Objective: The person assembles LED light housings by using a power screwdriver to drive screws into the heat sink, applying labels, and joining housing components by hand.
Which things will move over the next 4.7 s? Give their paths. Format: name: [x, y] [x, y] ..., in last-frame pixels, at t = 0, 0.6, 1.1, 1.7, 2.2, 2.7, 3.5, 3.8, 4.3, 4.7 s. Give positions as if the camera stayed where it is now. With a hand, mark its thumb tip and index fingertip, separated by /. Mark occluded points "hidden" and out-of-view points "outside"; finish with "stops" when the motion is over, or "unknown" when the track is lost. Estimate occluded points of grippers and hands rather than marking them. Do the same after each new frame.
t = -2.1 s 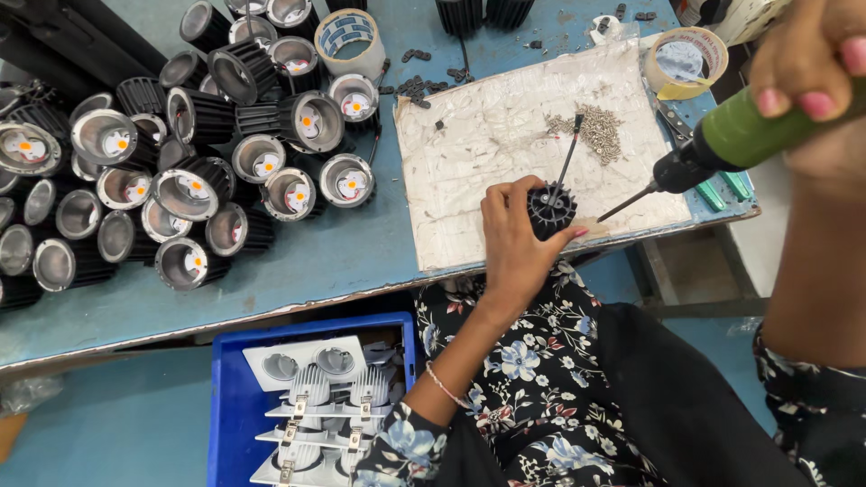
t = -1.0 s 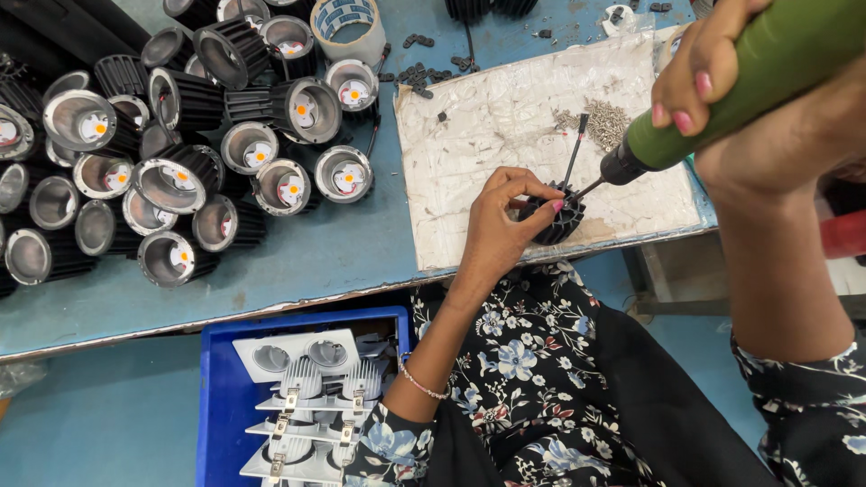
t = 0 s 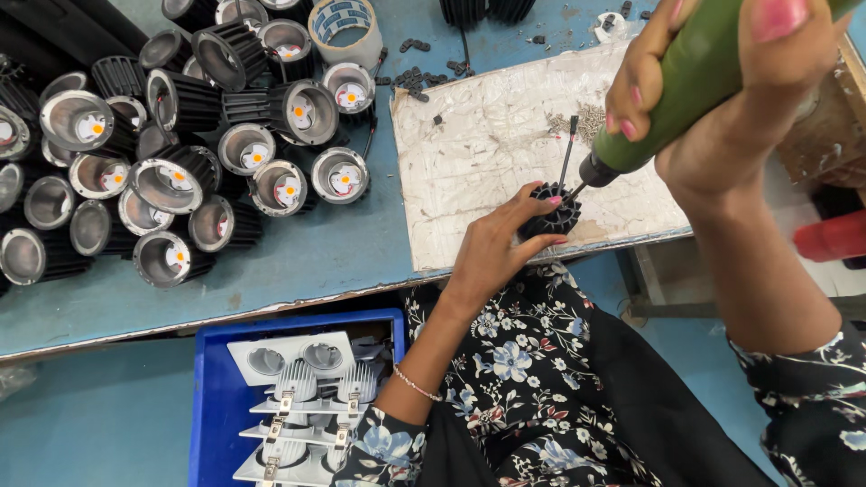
green power screwdriver: [673, 88] [690, 85] [692, 77] [689, 81] [683, 76] [652, 74] [644, 85] [626, 88] [681, 77] [671, 78]
left hand: [563, 243]/[553, 202] [564, 240]/[552, 200] [566, 239]/[552, 196] [570, 244]/[540, 178] [570, 244]/[540, 179] [568, 243]/[544, 177] [569, 241]/[543, 176] [569, 241]/[542, 178] stops
right hand: [781, 45]/[665, 57] [792, 51]/[679, 65] [823, 56]/[684, 62] [838, 33]/[686, 102] outside/[674, 45] [835, 47]/[625, 43] [773, 30]/[617, 53] [701, 0]/[604, 42] outside/[666, 47] outside/[667, 39]

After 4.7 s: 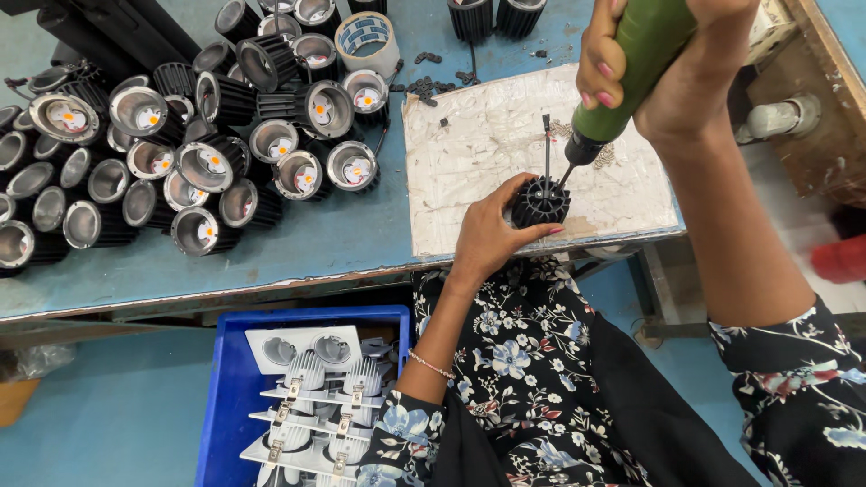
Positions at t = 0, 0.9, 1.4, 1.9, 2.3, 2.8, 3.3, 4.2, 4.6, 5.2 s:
green power screwdriver: [625, 70] [607, 88] [685, 58] [711, 116] hidden hidden hidden outside hidden hidden
black finned LED housing: [541, 204] [540, 205] [529, 192] [193, 228] [64, 132] [87, 115] stops
black finned LED housing: [471, 18] [471, 18] [471, 18] [471, 18] [471, 18] [471, 18] [471, 18] [558, 192] [561, 275] [550, 269]
small square LED chip: hidden hidden hidden hidden hidden hidden hidden hidden [548, 292] [571, 272]
left hand: [559, 230]/[534, 180] [561, 231]/[531, 177] [546, 217]/[523, 171] [166, 245]/[148, 227] [124, 150]/[50, 124] [57, 95]/outside [489, 36]/[443, 6] [591, 227]/[517, 146] [587, 307]/[535, 250] [580, 307]/[534, 252]
right hand: outside/[626, 40] [652, 4]/[625, 25] outside/[690, 4] [703, 103]/[733, 78] [567, 156]/[590, 130] [570, 160]/[578, 147] [580, 159]/[587, 153] [583, 245]/[592, 209] [598, 293]/[597, 266] [575, 278]/[572, 270]

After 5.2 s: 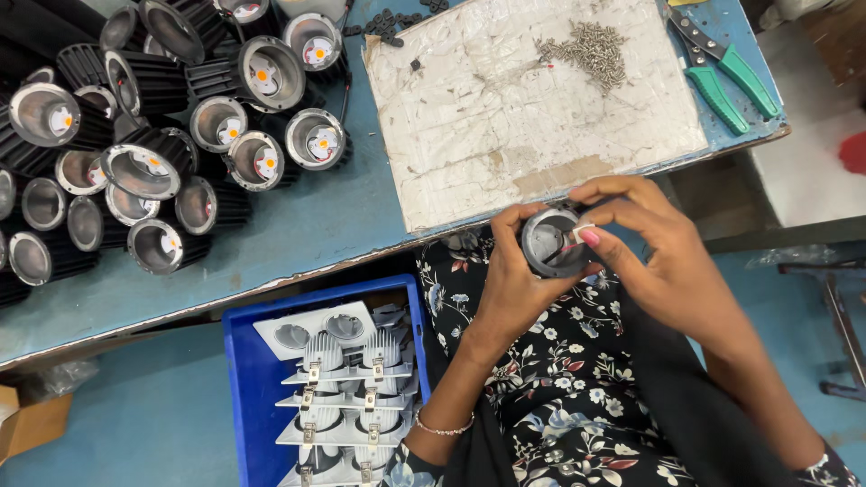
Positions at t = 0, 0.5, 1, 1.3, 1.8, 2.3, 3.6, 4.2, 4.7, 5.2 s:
black finned LED housing: [555, 242] [555, 163] [541, 154] [537, 158] [532, 161] [539, 167] [543, 185] stops
small square LED chip: [582, 234] [569, 133] [542, 122] [534, 125] [510, 125] [538, 143] [546, 174] [552, 168] [548, 168] [541, 164]
left hand: [597, 268]/[536, 210] [590, 201]/[527, 127] [548, 158]/[535, 130] [529, 149]/[527, 143] [516, 148]/[507, 155] [531, 168]/[528, 162] [535, 182]/[523, 184] [542, 183]/[547, 153] [541, 180]/[537, 166] [542, 182]/[536, 176]
right hand: [587, 242]/[583, 231] [583, 143]/[575, 131] [557, 124]/[568, 106] [548, 143]/[544, 111] [547, 142]/[538, 112] [541, 204]/[549, 135] [558, 186]/[568, 167] [567, 179]/[563, 159] [563, 179]/[558, 165] [554, 195]/[555, 146]

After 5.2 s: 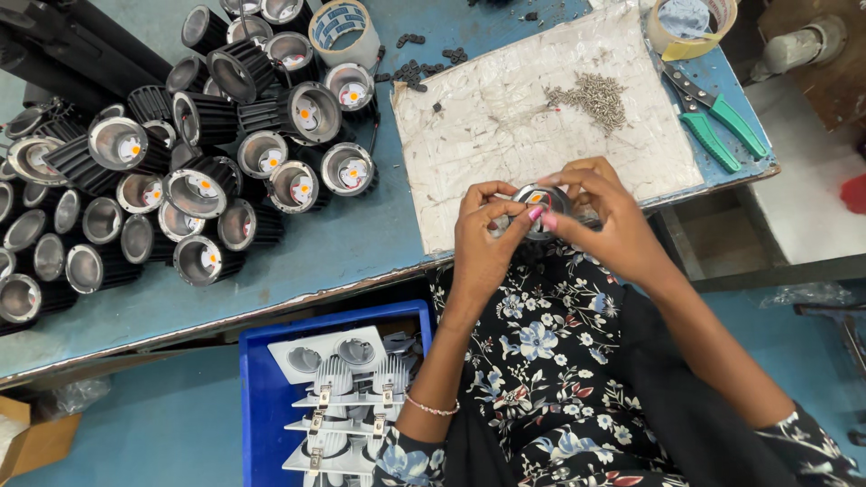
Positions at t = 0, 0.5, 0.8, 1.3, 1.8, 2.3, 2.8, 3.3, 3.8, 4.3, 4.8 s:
black finned LED housing: [540, 214] [546, 187] [540, 189] stops
small square LED chip: [536, 199] [541, 167] [538, 162] [547, 164] stops
left hand: [537, 214]/[532, 209] [541, 184]/[539, 181] [540, 183]/[540, 176] stops
right hand: [548, 225]/[548, 183] [544, 227]/[538, 156] [562, 182]/[555, 158] [715, 41]/[730, 9] outside [734, 7]/[728, 5] [732, 15]/[729, 23] [734, 7]/[732, 7] [731, 18]/[709, 11] [739, 8]/[733, 16] [750, 2]/outside

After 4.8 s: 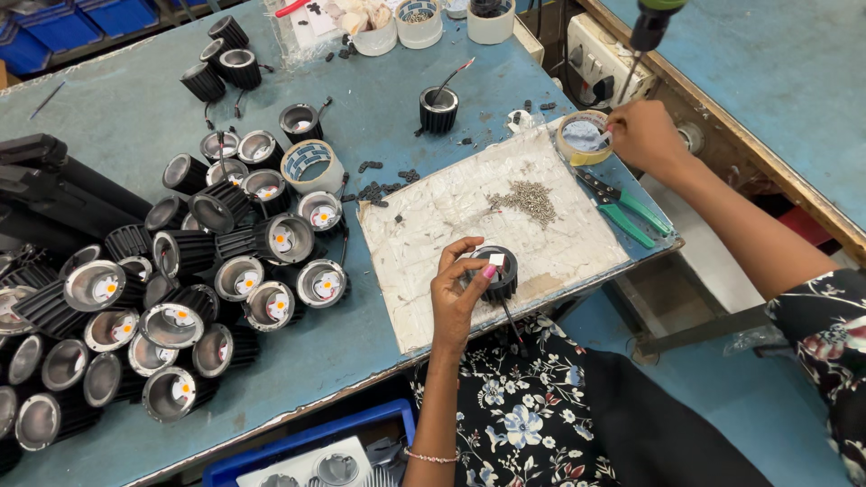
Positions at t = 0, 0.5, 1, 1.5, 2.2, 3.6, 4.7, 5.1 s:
thin paste applicator strip: [601, 138] [595, 134] [590, 130] [595, 115] [516, 239] [510, 265] [516, 269] [513, 274]
right hand: [618, 126]/[608, 124] [602, 138]/[597, 142] [599, 125]/[596, 123] [615, 107]/[611, 106] [543, 231]/[530, 230] [540, 271]/[527, 259] [549, 282]/[534, 270] [540, 287]/[531, 275]

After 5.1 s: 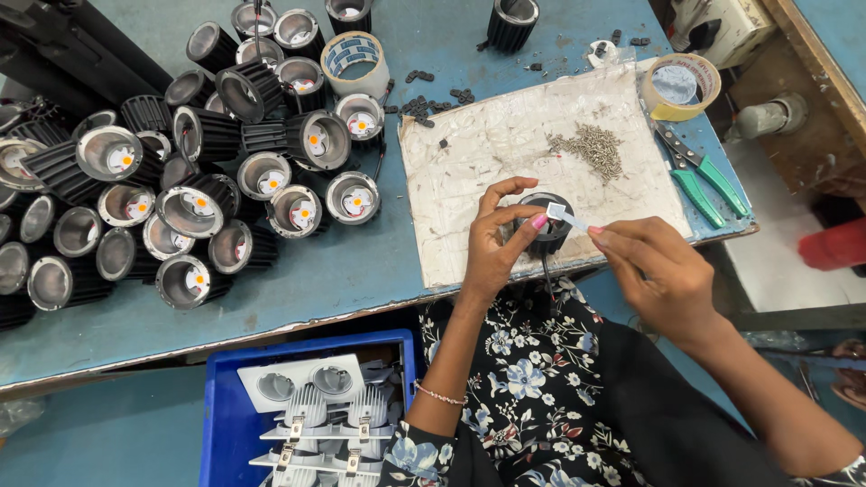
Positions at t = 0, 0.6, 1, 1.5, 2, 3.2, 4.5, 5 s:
black finned LED housing: [544, 223] [546, 221] [544, 222] [540, 221] [544, 239] [540, 244] [545, 241] [549, 248]
small square LED chip: [556, 211] [558, 212] [554, 211] [545, 208] [549, 236] [540, 239] [543, 236] hidden
thin paste applicator strip: [575, 223] [598, 181] [685, 91] hidden hidden hidden hidden hidden
left hand: [543, 224]/[547, 215] [544, 224]/[549, 215] [541, 220]/[547, 214] [539, 230]/[537, 211] [560, 267]/[531, 236] [559, 273]/[531, 242] [555, 275]/[539, 225] [556, 288]/[546, 246]
right hand: [601, 243]/[597, 228] [630, 190]/[622, 183] [705, 88]/[707, 85] [575, 214]/[565, 202] [566, 238]/[564, 237] [555, 235]/[562, 239] [578, 250]/[560, 238] [582, 250]/[561, 243]

